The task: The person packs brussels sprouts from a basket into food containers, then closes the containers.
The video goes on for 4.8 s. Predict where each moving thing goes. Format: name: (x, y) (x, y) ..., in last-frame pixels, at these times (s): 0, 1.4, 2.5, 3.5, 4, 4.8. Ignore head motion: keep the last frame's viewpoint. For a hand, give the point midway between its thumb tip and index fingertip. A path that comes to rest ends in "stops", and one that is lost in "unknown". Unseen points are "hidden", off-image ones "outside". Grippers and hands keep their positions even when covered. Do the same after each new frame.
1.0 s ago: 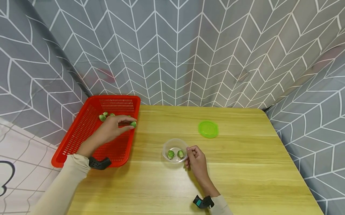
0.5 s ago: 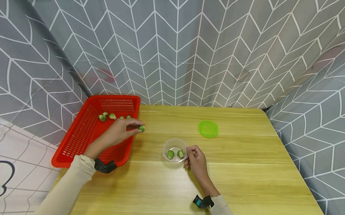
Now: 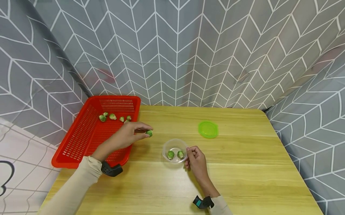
small green brussels sprout: (150, 133) (176, 150) hidden hidden hidden (175, 159)
left hand: (149, 134) (175, 153) (180, 162) (180, 162) (181, 161) (174, 149)

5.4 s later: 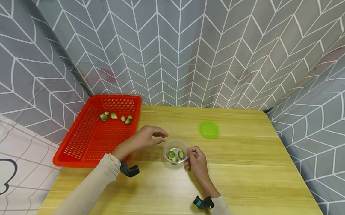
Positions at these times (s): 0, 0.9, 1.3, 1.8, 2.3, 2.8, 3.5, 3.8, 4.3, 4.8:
left hand: (165, 140) (148, 129) (139, 124) (131, 120) (128, 121) stops

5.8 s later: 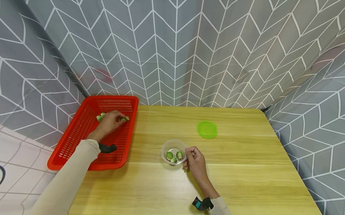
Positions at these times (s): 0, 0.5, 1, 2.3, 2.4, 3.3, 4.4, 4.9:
green brussels sprout: (123, 120) (123, 118) (125, 116) (133, 118) (134, 118) (152, 127) (176, 148) (179, 156)
left hand: (122, 120) (122, 118) (122, 117) (131, 118) (132, 118) (151, 129) (175, 151) (180, 158)

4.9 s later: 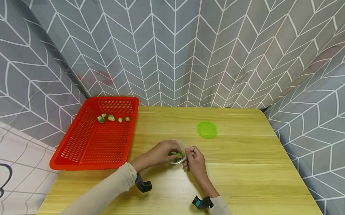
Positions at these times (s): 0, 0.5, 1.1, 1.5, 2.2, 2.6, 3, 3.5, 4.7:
left hand: (180, 157) (181, 160) (181, 161) (180, 160) (176, 153) (172, 146) (165, 138) (155, 131) (121, 116)

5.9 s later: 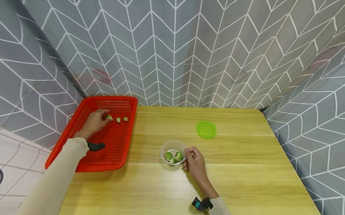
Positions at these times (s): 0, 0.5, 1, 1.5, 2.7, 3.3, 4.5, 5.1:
pale green brussels sprout: (109, 118) (109, 118) (109, 118) (108, 119) (112, 117) (119, 117) (145, 127) (159, 137)
left hand: (107, 116) (107, 116) (107, 118) (106, 119) (111, 116) (118, 117) (144, 128) (159, 138)

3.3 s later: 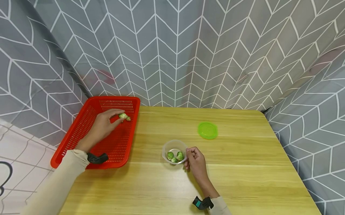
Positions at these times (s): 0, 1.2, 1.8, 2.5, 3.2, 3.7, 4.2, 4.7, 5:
pale green brussels sprout: (123, 116) (147, 126) (161, 136) (171, 144) (177, 151) (178, 152) (178, 152) (177, 152) (176, 150)
left hand: (121, 116) (147, 127) (161, 137) (172, 146) (177, 154) (177, 154) (177, 154) (176, 153) (176, 151)

